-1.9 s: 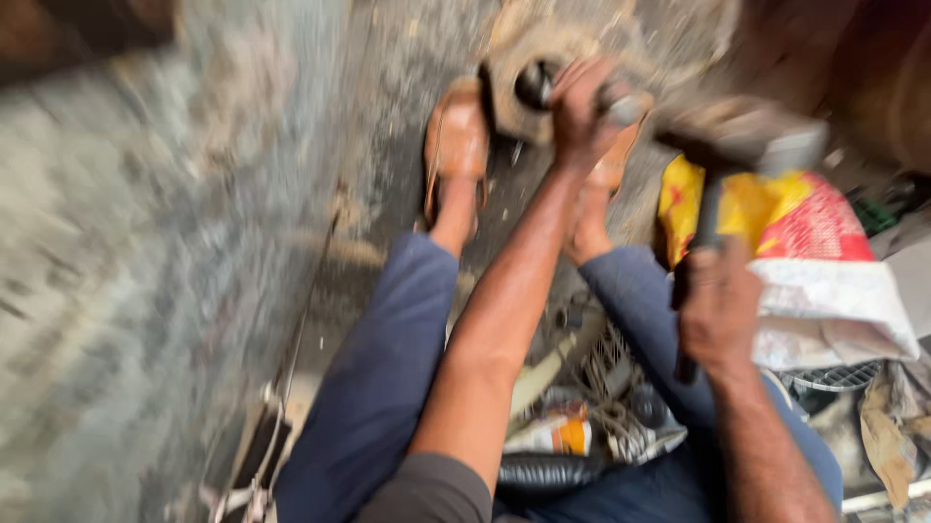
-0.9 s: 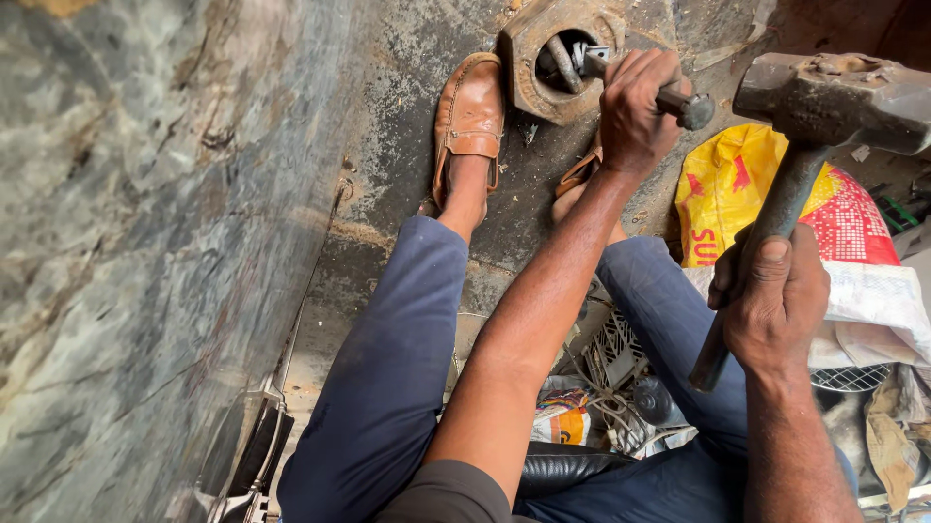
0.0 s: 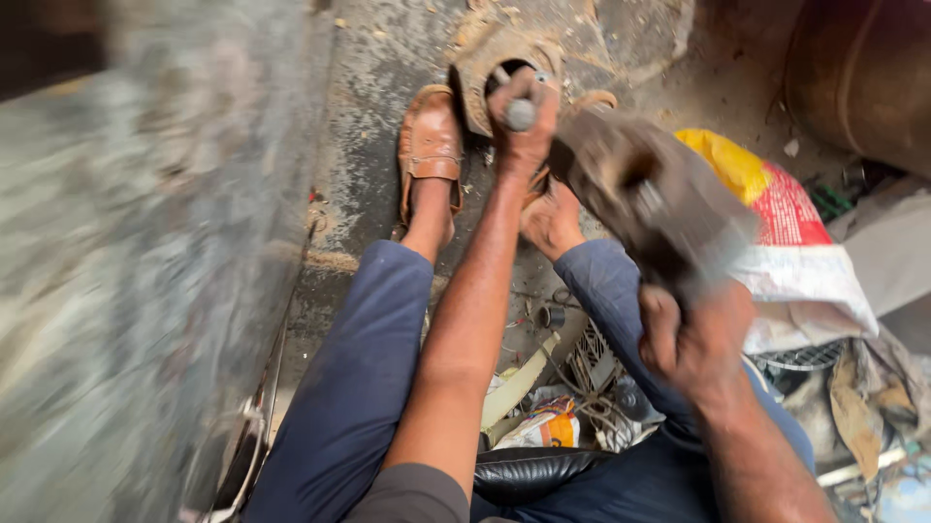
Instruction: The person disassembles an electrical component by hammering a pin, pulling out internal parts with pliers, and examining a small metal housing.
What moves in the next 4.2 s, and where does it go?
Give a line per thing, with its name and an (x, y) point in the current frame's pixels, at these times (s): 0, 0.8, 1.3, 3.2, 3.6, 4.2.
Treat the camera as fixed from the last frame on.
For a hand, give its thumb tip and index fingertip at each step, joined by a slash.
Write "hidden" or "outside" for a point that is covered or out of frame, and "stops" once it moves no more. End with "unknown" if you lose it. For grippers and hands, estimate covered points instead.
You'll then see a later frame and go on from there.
steel sledge hammer: (662, 232) (607, 195) (655, 184) (629, 216) (620, 221) (678, 207)
dark steel chisel: (522, 102) (527, 115) (555, 108) (560, 130) (550, 134) (558, 130)
left hand: (547, 90)/(533, 107) (574, 113)/(556, 94) (596, 114)/(571, 112) (591, 122)/(570, 141) (576, 129)/(557, 134) (584, 121)/(565, 132)
right hand: (648, 276)/(651, 259) (610, 234)/(625, 232) (649, 256)/(655, 261) (637, 270)/(651, 260) (636, 278)/(642, 274) (664, 261)/(668, 260)

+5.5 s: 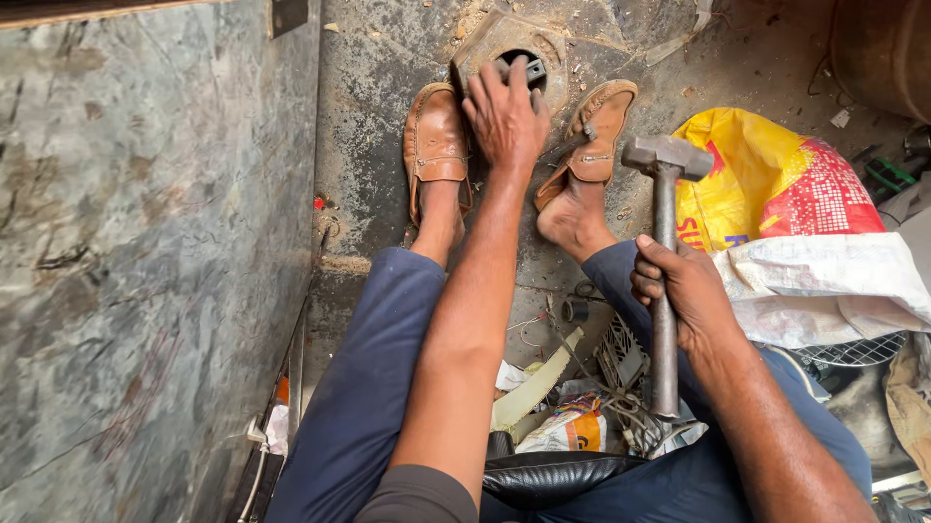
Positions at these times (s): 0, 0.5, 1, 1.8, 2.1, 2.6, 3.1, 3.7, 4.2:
steel sledge hammer: (665, 225) (663, 210) (658, 206) (714, 178) (710, 181) (694, 175) (782, 264) (733, 184) (706, 185)
dark steel chisel: hidden (555, 153) (555, 153) (599, 151) (577, 128) (574, 122) (574, 105) (601, 150) (554, 137)
left hand: (533, 95)/(517, 61) (524, 81)/(520, 55) (532, 135)/(519, 117) (645, 137)/(618, 155) (628, 131)/(606, 145) (628, 125)/(601, 140) (626, 94)/(604, 116) (653, 151)/(633, 160) (586, 129)/(578, 103)
right hand: (643, 236)/(654, 254) (637, 231)/(648, 247) (624, 234)/(634, 243) (679, 211)/(684, 220) (683, 210)/(690, 221) (654, 225)/(667, 232) (684, 258)/(701, 248) (703, 236)/(705, 244) (693, 213)/(687, 234)

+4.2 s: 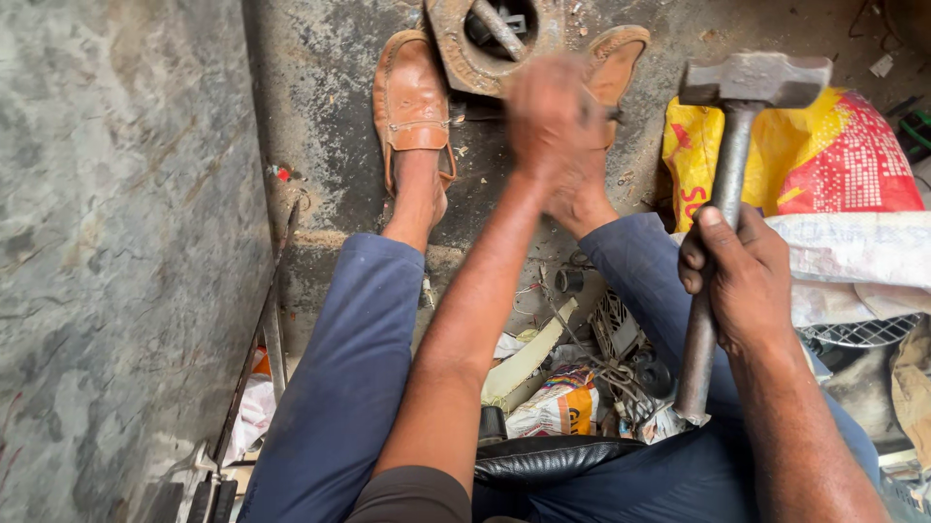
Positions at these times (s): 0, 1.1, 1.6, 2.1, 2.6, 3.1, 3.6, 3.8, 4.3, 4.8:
steel sledge hammer: (729, 174) (707, 119) (717, 59) (804, 55) (804, 55) (804, 55) (804, 55) (804, 55) (804, 55) hidden
dark steel chisel: (545, 113) (558, 256) stops
large rusty hex nut: (495, 32) hidden hidden (502, 8) (481, 70) (476, 52) (467, 44) (495, 22) (510, 168) (510, 168)
small silver metal housing with bracket: (512, 23) (512, 23) (512, 23) (512, 23) (512, 23) outside outside (687, 0) outside hidden
right hand: (710, 207)/(700, 228) (679, 139)/(681, 152) (657, 63)/(683, 47) (531, 6)/outside outside outside outside outside (817, 204)/(817, 138) (883, 514)/outside

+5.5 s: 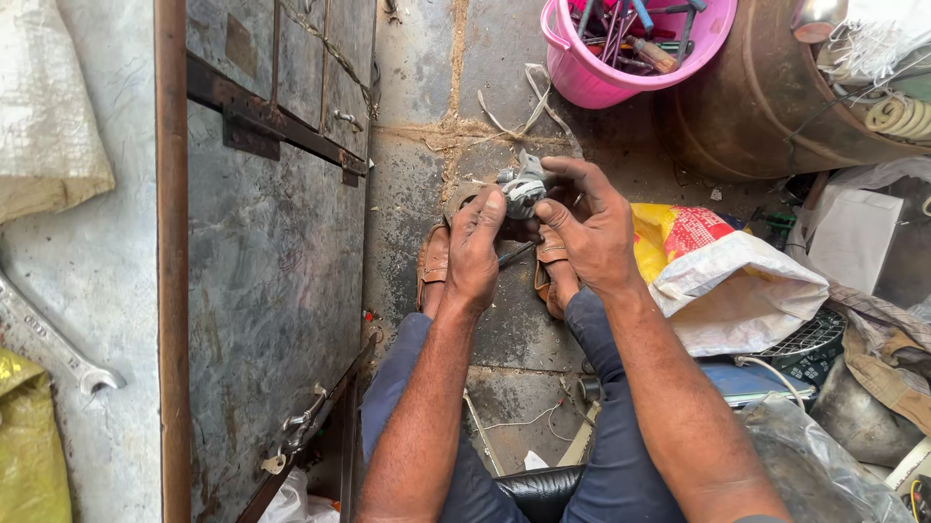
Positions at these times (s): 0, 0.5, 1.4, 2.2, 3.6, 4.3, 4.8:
small silver metal housing with bracket: (522, 187) (526, 198) (535, 210) (509, 218) (538, 229) (423, 304) (302, 389)
left hand: (497, 192)/(531, 197) (513, 223)/(527, 199) (562, 252)/(526, 225) (481, 221)/(505, 186) (552, 242)/(531, 192) (419, 282)/(413, 268) (289, 374)/(305, 309)
right hand: (534, 207)/(548, 165) (542, 203)/(539, 187) (572, 201)/(537, 192) (530, 233)/(526, 188) (558, 214)/(539, 199) (401, 362)/(392, 353) outside

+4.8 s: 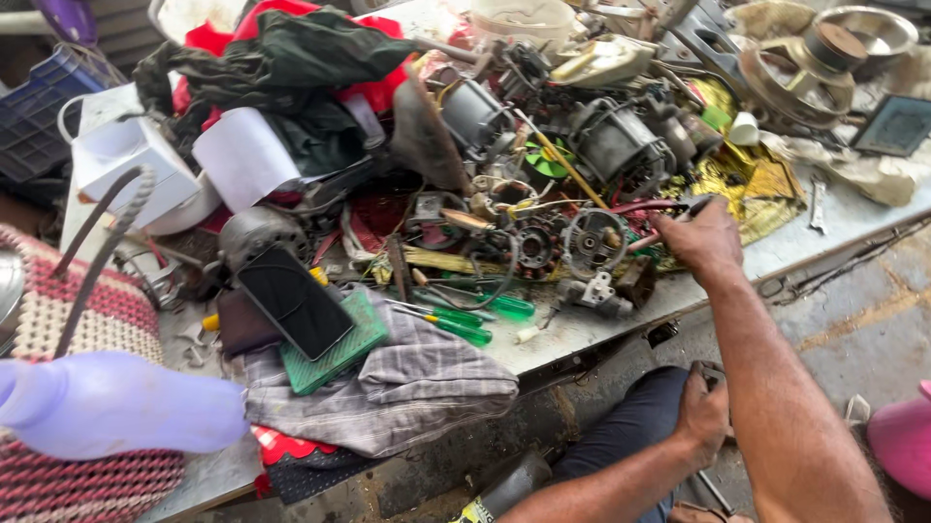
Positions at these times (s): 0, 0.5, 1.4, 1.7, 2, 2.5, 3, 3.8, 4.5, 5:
small silver metal housing with bracket: (710, 378) (731, 378) (699, 368) (712, 432) (731, 464) (738, 478) (723, 489) (729, 491) (709, 490) (692, 487)
red-handled pliers: (672, 218) (713, 188) (787, 518) outside outside outside outside outside outside outside
left hand: (738, 369)/(735, 363) (767, 383)/(746, 369) (686, 359)/(703, 362) (712, 401)/(733, 412) (738, 449)/(745, 452) (754, 490)/(749, 467) (735, 488)/(723, 485) (727, 473)/(728, 485) (713, 449)/(708, 485) (694, 468)/(694, 477)
right hand: (654, 219)/(705, 211) (700, 197)/(736, 182) outside/(793, 507) outside outside outside outside outside outside outside

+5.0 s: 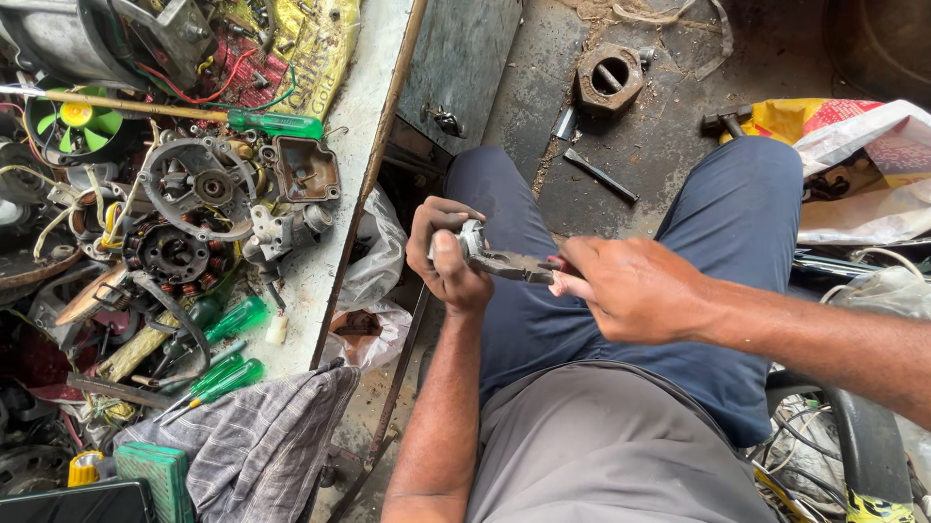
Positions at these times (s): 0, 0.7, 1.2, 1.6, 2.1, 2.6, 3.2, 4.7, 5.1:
small silver metal housing with bracket: (465, 243) (493, 229) (492, 239) (483, 241) (476, 236) (482, 241) (477, 252) (486, 288) (495, 278)
red-handled pliers: (541, 272) (570, 251) (567, 274) (560, 292) (550, 302) (557, 296) (552, 314) (601, 291) (609, 281)
left hand: (445, 233)/(468, 228) (445, 206)/(519, 208) (463, 227)/(512, 207) (451, 237)/(500, 207) (451, 247)/(486, 205) (458, 237)/(505, 207) (450, 251)/(495, 221) (460, 266)/(508, 262) (469, 279)/(524, 248)
right hand: (558, 290)/(571, 268) (579, 262)/(607, 220) (581, 295)/(588, 259) (576, 312)/(576, 293) (567, 360)/(575, 352) (574, 315)/(578, 297) (577, 345)/(571, 322) (632, 283)/(657, 252) (629, 275)/(681, 242)

